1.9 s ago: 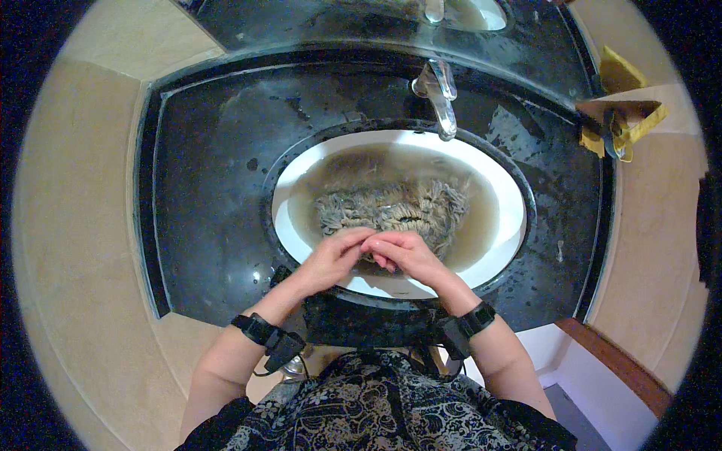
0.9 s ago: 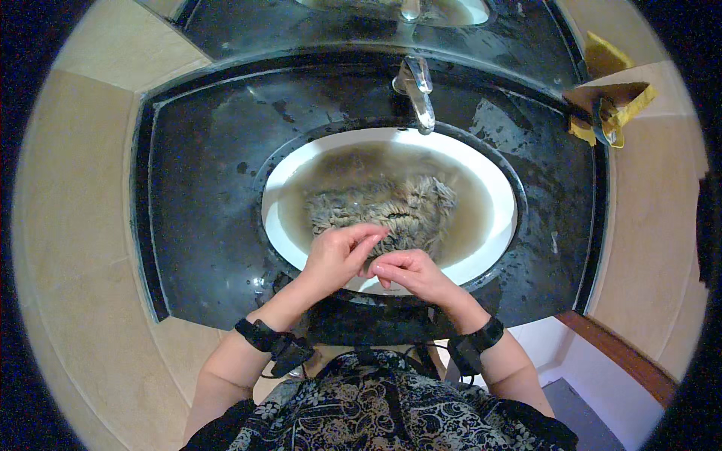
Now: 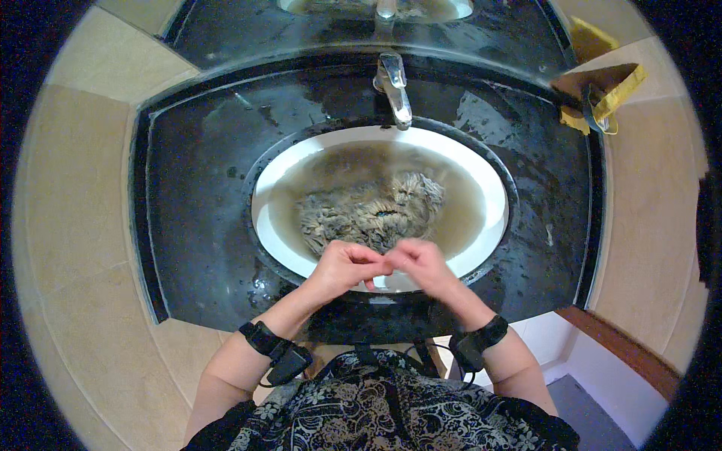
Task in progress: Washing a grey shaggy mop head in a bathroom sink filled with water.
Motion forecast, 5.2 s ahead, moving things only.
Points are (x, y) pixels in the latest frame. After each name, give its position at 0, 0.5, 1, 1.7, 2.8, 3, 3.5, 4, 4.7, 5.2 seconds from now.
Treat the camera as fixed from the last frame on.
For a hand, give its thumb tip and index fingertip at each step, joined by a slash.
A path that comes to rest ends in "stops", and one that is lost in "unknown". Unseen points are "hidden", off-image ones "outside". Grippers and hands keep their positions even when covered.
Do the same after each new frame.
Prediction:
grey shaggy mop head: (371, 213) (371, 213) (371, 213) (371, 213) (371, 213) (371, 213) (371, 213) (366, 224) (383, 232) (374, 236)
left hand: (385, 267)/(387, 266) (395, 270)/(396, 270) (398, 242)/(407, 242) (414, 241)/(415, 228) (527, 261)/(541, 232) (531, 262)/(547, 226) (400, 234)/(398, 194) (350, 214)/(345, 213) (359, 262)/(363, 258) (351, 217)/(334, 198)
right hand: (391, 251)/(397, 261) (398, 259)/(400, 263) (447, 240)/(446, 246) (553, 238)/(551, 239) (571, 253)/(573, 240) (577, 254)/(575, 250) (487, 231)/(485, 220) (380, 194)/(390, 189) (443, 192)/(447, 196) (399, 196)/(410, 177)

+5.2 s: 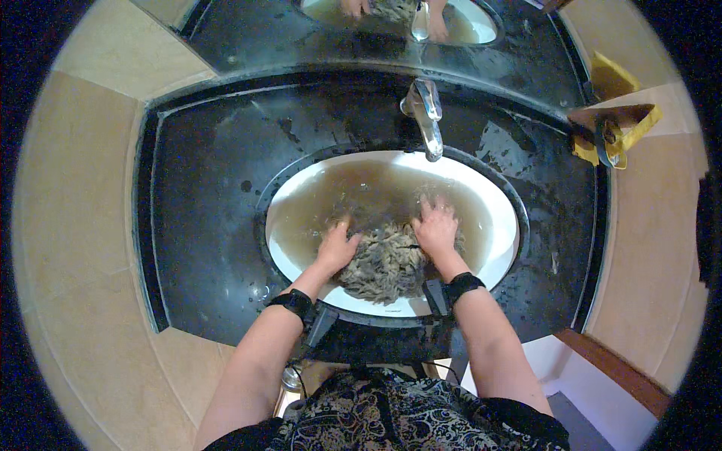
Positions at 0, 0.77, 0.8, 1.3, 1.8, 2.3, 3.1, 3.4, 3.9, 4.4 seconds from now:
grey shaggy mop head: (387, 257) (393, 264) (391, 264) (398, 264) (403, 256) (420, 241) stops
left hand: (364, 237)/(347, 216) (394, 243)/(384, 246) (393, 244)/(385, 246) (383, 245)/(373, 236) (381, 268)/(384, 250) (385, 284)/(388, 260) (357, 253)/(361, 239) (360, 253)/(362, 249) (422, 275)/(427, 279) (427, 261)/(424, 248)
right hand: (412, 218)/(424, 200) (405, 178)/(408, 169) (398, 175)/(401, 165) (376, 180)/(353, 188) (432, 191)/(411, 189) (338, 186)/(329, 186) (406, 224)/(341, 237) (386, 260)/(375, 253) (432, 279)/(430, 270) (559, 256)/(555, 264)

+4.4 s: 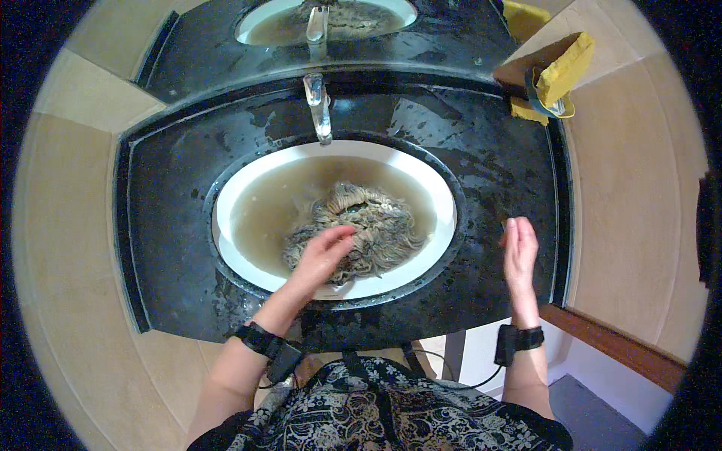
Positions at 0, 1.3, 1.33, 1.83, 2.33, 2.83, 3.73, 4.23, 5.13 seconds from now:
grey shaggy mop head: (357, 230) (332, 231) (332, 231) (330, 233) (319, 237) (328, 237) (320, 219) (322, 224) (327, 224)
left hand: (353, 242)/(354, 232) (268, 243)/(263, 249) (267, 243)/(262, 249) (299, 217)/(294, 199) (302, 187)/(318, 195) (305, 206)/(314, 213) (292, 199)/(303, 201) (288, 208)/(287, 208) (290, 202)/(299, 202)
right hand: (508, 222)/(507, 232) (394, 193)/(394, 192) (397, 193)/(395, 191) (358, 203)/(374, 189) (299, 218)/(308, 205) (345, 190)/(352, 188) (266, 237)/(274, 230) (344, 178)/(351, 172) (263, 241)/(273, 235)

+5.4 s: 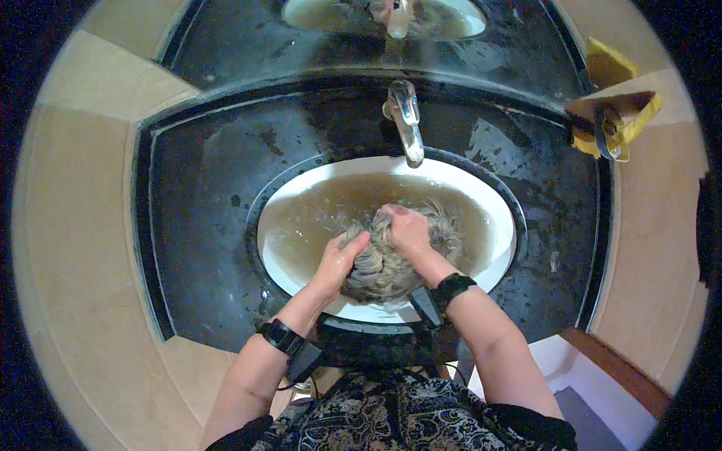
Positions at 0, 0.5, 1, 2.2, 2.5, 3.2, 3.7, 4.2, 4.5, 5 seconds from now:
grey shaggy mop head: (388, 257) (384, 248) (398, 251) (383, 251) (379, 262) (376, 259) (372, 256) (375, 267) (380, 261) (389, 242)
left hand: (357, 227)/(364, 230) (368, 254)/(357, 221) (359, 273)/(366, 237) (351, 215)/(348, 212) (361, 204)/(369, 206) (358, 215)/(366, 234) (379, 295)/(365, 231) (380, 279)/(366, 259) (391, 249)/(367, 241) (348, 234)/(334, 221)
right hand: (384, 219)/(386, 213) (402, 224)/(413, 201) (421, 238)/(404, 240) (398, 222)/(408, 205) (356, 231)/(368, 224) (370, 218)/(380, 224) (370, 254)/(378, 244) (379, 254)/(387, 252) (385, 220)/(391, 226) (427, 232)/(442, 215)

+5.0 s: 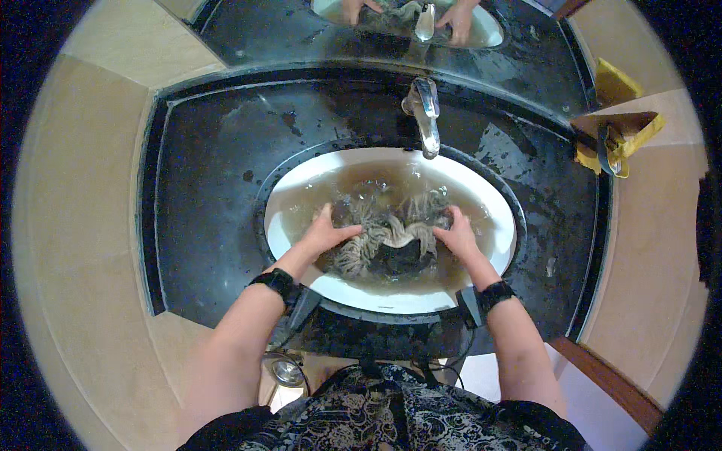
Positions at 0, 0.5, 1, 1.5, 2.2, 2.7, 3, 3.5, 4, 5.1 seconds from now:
grey shaggy mop head: (390, 237) (383, 243) (387, 227) (381, 239) (378, 246) (385, 252) (387, 254) (397, 262) (392, 251) (385, 243)
left hand: (352, 225)/(339, 212) (352, 235)/(355, 227) (357, 260)/(373, 251) (364, 247)/(357, 208) (361, 222)/(358, 217) (362, 228)/(357, 221) (375, 217)/(369, 225) (387, 231)/(388, 246) (368, 232)/(365, 217) (378, 208)/(390, 221)
right hand: (428, 231)/(443, 217) (430, 225)/(429, 211) (454, 228)/(453, 216) (417, 216)/(440, 193) (389, 212)/(404, 190) (403, 207)/(414, 212) (377, 224)/(392, 237) (401, 202)/(412, 211) (422, 233)/(426, 211) (387, 223)/(392, 213)

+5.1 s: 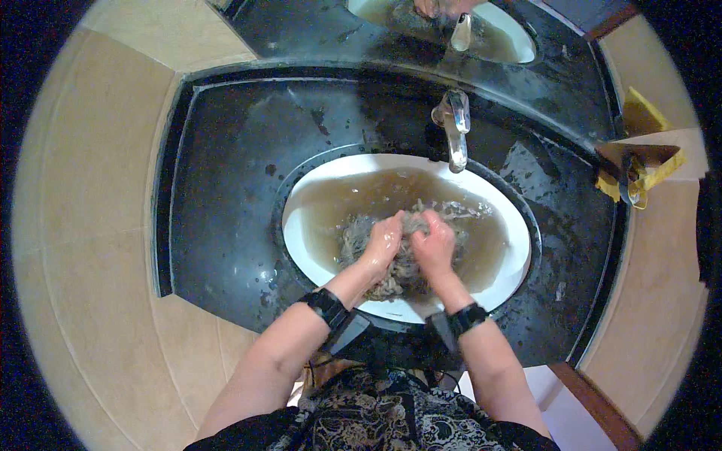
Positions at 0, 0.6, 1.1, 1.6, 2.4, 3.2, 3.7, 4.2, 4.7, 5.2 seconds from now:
left hand: (401, 214)/(411, 228) (401, 241)/(390, 208) (392, 230)/(376, 234) (384, 258)/(388, 248) (363, 268)/(359, 265) (342, 261)/(342, 259) (358, 248)/(354, 247) (367, 219)/(357, 224) (336, 228)/(336, 240) (343, 233)/(334, 230)
right hand: (409, 230)/(414, 221) (451, 207)/(459, 193) (441, 227)/(445, 226) (418, 252)/(418, 238) (451, 227)/(447, 234) (453, 241)/(451, 236) (478, 222)/(469, 236) (457, 220)/(462, 228) (484, 230)/(486, 233) (481, 221)/(478, 229)

